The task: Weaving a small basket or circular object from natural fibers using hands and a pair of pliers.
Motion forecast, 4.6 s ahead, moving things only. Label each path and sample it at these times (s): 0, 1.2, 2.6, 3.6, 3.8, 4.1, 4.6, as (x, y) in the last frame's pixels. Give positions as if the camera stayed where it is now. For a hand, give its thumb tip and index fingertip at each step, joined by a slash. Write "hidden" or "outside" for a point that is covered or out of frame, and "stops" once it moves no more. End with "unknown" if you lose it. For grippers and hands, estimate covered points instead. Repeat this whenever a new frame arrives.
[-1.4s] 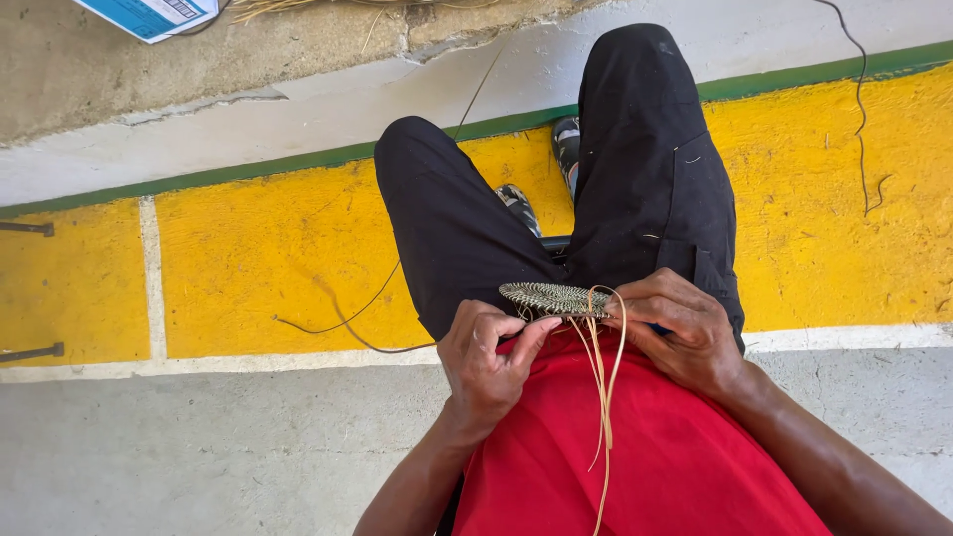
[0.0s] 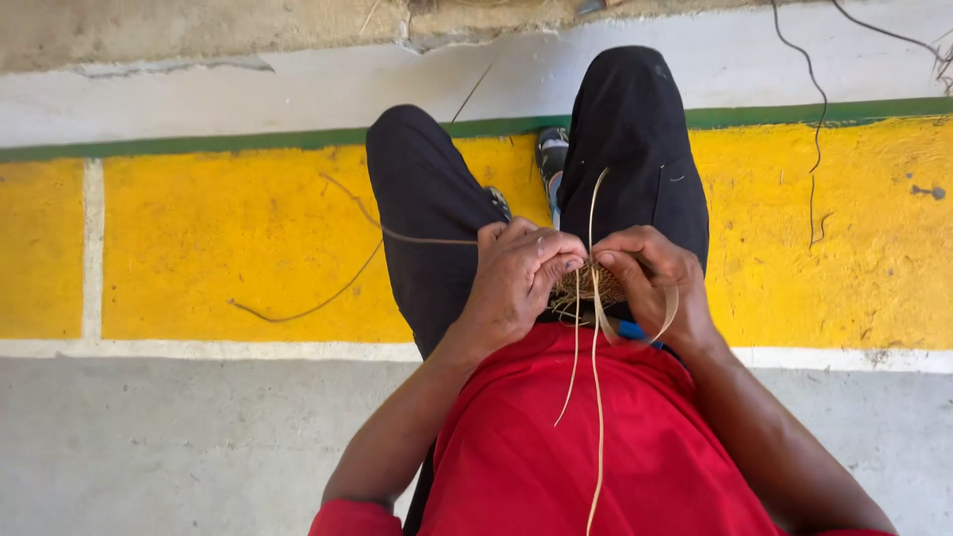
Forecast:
long tan weaving strand: (663, 320) (649, 260) (644, 40) (660, 175) (654, 174) (653, 172) (621, 307)
left hand: (580, 260)/(584, 256) (565, 263)/(566, 259) (580, 242)/(584, 236) (580, 240)/(591, 233) (582, 245)/(591, 233) (580, 243)/(592, 234) (572, 278)/(587, 256)
right hand: (605, 257)/(601, 250) (614, 239)/(602, 202) (621, 20)/(609, 26) (617, 267)/(627, 261) (605, 269)/(617, 259) (604, 265)/(613, 253) (618, 257)/(608, 249)

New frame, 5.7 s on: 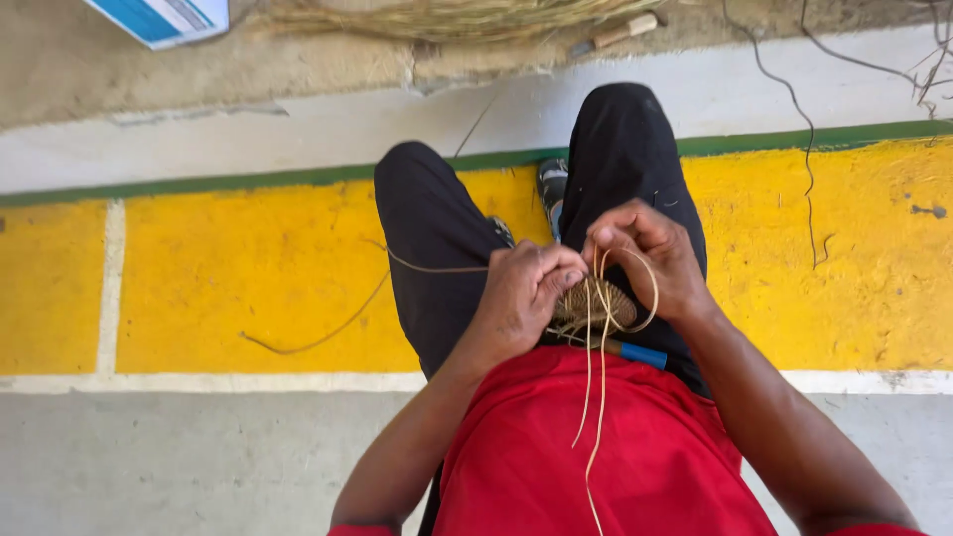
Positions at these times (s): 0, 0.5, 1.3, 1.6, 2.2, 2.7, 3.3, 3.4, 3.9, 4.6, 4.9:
small round woven fiber piece: (591, 305) (611, 295) (592, 295) (588, 295) (583, 293) (591, 306) (593, 310) (590, 304) (605, 299) (597, 294) (594, 294)
long tan weaving strand: (649, 275) (595, 150) (653, 164) (639, 185) (640, 216) (635, 369) (618, 264) (628, 260) (605, 189) (679, 105) (654, 153)
left hand: (584, 269)/(582, 269) (602, 269)/(600, 264) (576, 260)/(586, 254) (577, 259)/(590, 250) (572, 259)/(592, 248) (584, 289)/(576, 277) (585, 286)/(584, 281) (578, 275)/(584, 271) (590, 271)/(598, 267) (584, 257)/(594, 254) (577, 260)/(591, 253)
right hand: (601, 232)/(598, 237) outside/(578, 1) (618, 276)/(626, 268) (607, 275)/(614, 267) (598, 278)/(603, 269) (598, 284)/(588, 274) (612, 194)/(605, 197) (598, 230)/(578, 231) (616, 25)/(601, 38) (889, 204)/(846, 176) (619, 274)/(625, 263)

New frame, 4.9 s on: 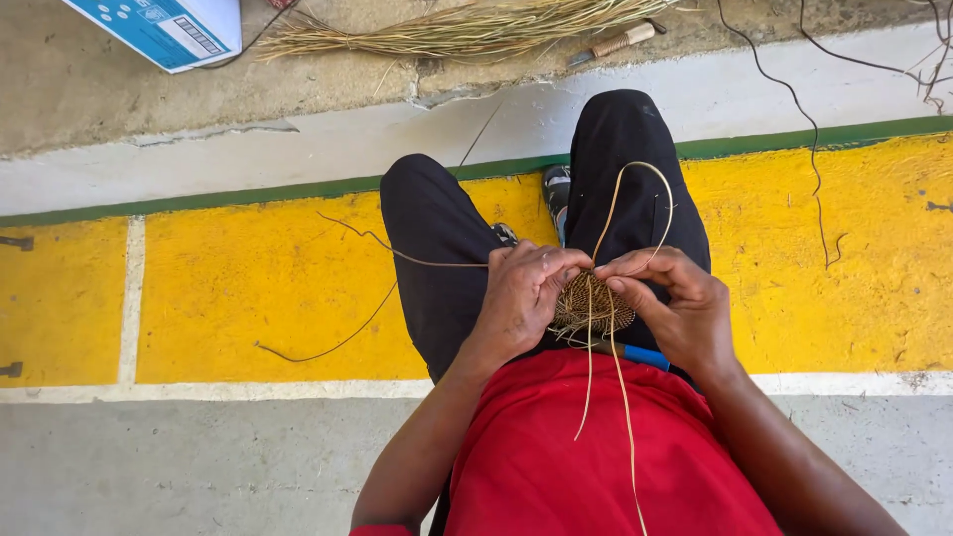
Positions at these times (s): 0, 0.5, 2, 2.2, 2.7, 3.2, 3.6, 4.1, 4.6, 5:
long tan weaving strand: (645, 164) (636, 175) (610, 272) (620, 272) (593, 229) (632, 123) (633, 109) (630, 212) (629, 218) (579, 335)
left hand: (573, 269)/(587, 262) (571, 270)/(587, 261) (567, 290)/(575, 283) (571, 284)/(581, 275) (572, 277)/(580, 271) (580, 269)/(589, 262) (575, 262)/(587, 260) (570, 269)/(586, 255) (568, 273)/(586, 257) (566, 279)/(588, 269)
right hand: (615, 282)/(620, 271) (606, 286)/(612, 274) (606, 215)/(592, 200) (594, 263)/(578, 265) (598, 127)/(589, 133) (682, 4)/(661, 15) (641, 262)/(665, 236) (598, 289)/(605, 280) (591, 283)/(594, 271) (609, 264)/(600, 260)

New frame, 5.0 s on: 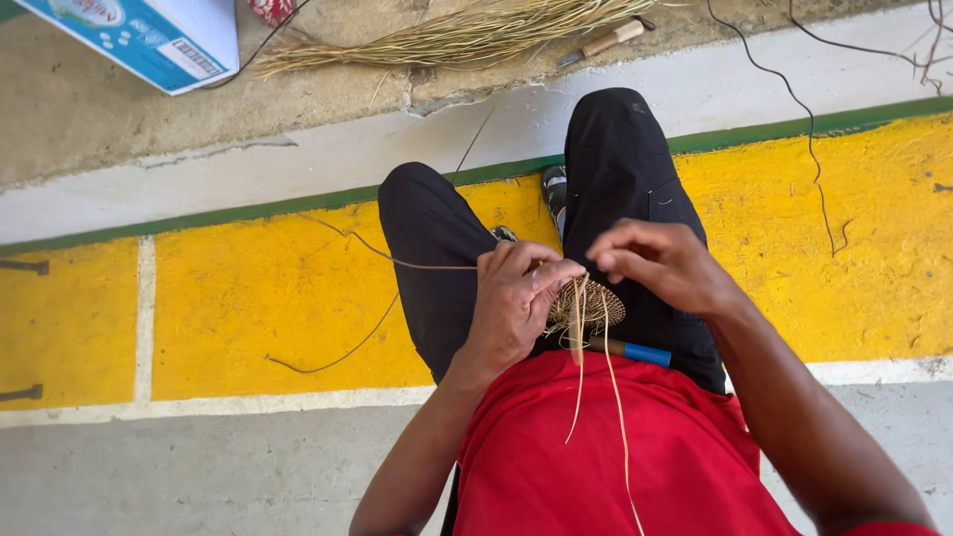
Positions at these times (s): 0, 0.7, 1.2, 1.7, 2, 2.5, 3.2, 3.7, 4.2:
small round woven fiber piece: (582, 304) (586, 301) (596, 292) (584, 296) (585, 300) (581, 299) (584, 303) (581, 308) (584, 326)
long tan weaving strand: (576, 335) (578, 307) (577, 201) (617, 161) (611, 145) (613, 185) (626, 222) (621, 252) (577, 415)
left hand: (560, 280)/(581, 269) (567, 276)/(586, 268) (568, 274)/(587, 267) (556, 267)/(569, 259) (560, 271)/(578, 259) (559, 274)/(579, 255) (565, 279)/(582, 258) (562, 288)/(579, 266) (558, 320)/(574, 296)
right hand: (604, 262)/(595, 259) (585, 264)/(571, 254) (556, 56)/(543, 75) (737, 217)/(713, 192) (614, 280)/(613, 266) (595, 276)/(599, 263) (591, 287)/(596, 279) (579, 295)/(588, 285) (583, 310)/(575, 305)

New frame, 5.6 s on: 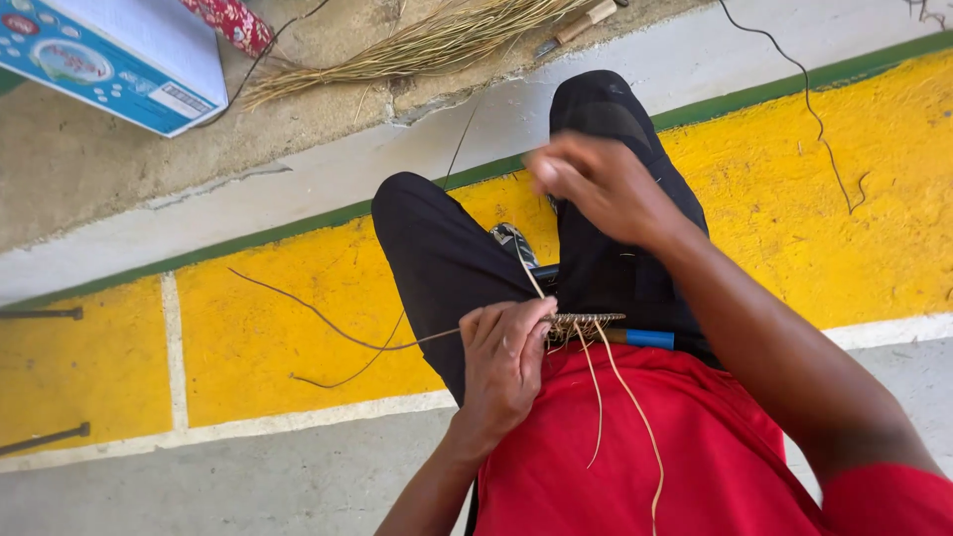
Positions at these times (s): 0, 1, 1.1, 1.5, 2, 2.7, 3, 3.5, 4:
small round woven fiber piece: (575, 319) (540, 339) (548, 334) (552, 345) (551, 343) (564, 317) (572, 329) (579, 313) (576, 306)
long tan weaving strand: (526, 265) (588, 219) (598, 204) (592, 240) (620, 249) (592, 193) (596, 211) (603, 203) (627, 229)
left hand: (545, 323)/(549, 300) (499, 358)/(481, 343) (510, 359)/(502, 343) (522, 344)/(513, 334) (521, 349)/(520, 342) (572, 327)/(542, 292) (556, 339)/(549, 325) (564, 305)/(563, 290) (564, 279)/(569, 276)
right hand: (544, 167)/(535, 167) (595, 342)/(582, 328) (605, 336)/(593, 325) (614, 355)/(595, 351) (619, 351)/(584, 345) (590, 311)/(585, 257) (596, 333)/(588, 282) (573, 270)/(567, 273) (675, 191)/(669, 221)

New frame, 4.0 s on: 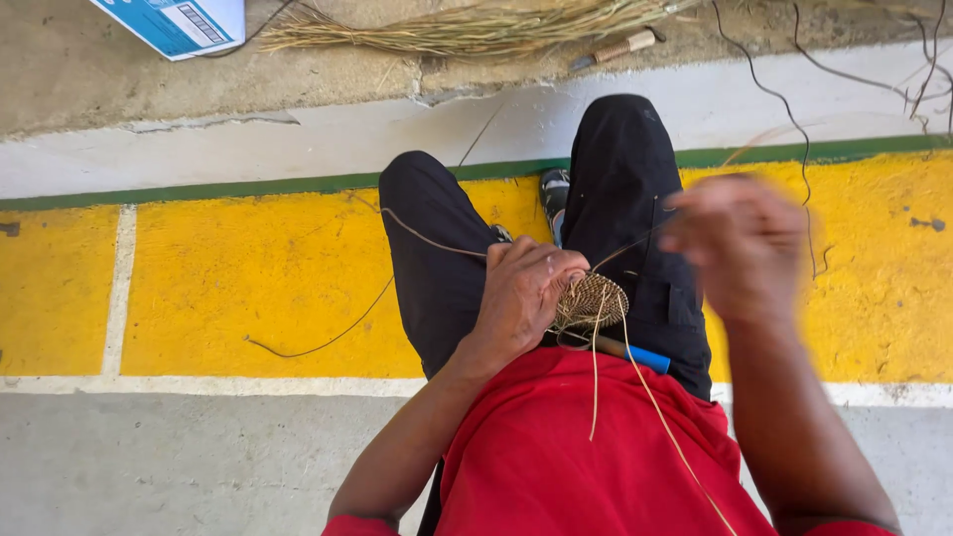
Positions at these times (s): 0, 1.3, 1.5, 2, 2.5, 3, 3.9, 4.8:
long tan weaving strand: (655, 231) (644, 222) (637, 222) (610, 345) (585, 247) (585, 248) (635, 216) (640, 217)
left hand: (577, 273)/(584, 270) (575, 284)/(596, 258) (570, 285)/(595, 258) (569, 288)/(572, 279) (569, 284)/(574, 274) (577, 285)/(581, 279) (585, 297)/(591, 266) (591, 297)/(595, 265)
right hand: (709, 201)/(697, 229) (598, 288)/(601, 283) (598, 290)/(602, 283) (592, 286)/(575, 278) (602, 241)/(580, 225) (564, 92)/(556, 105) (604, 299)/(609, 292) (606, 298)/(609, 287)

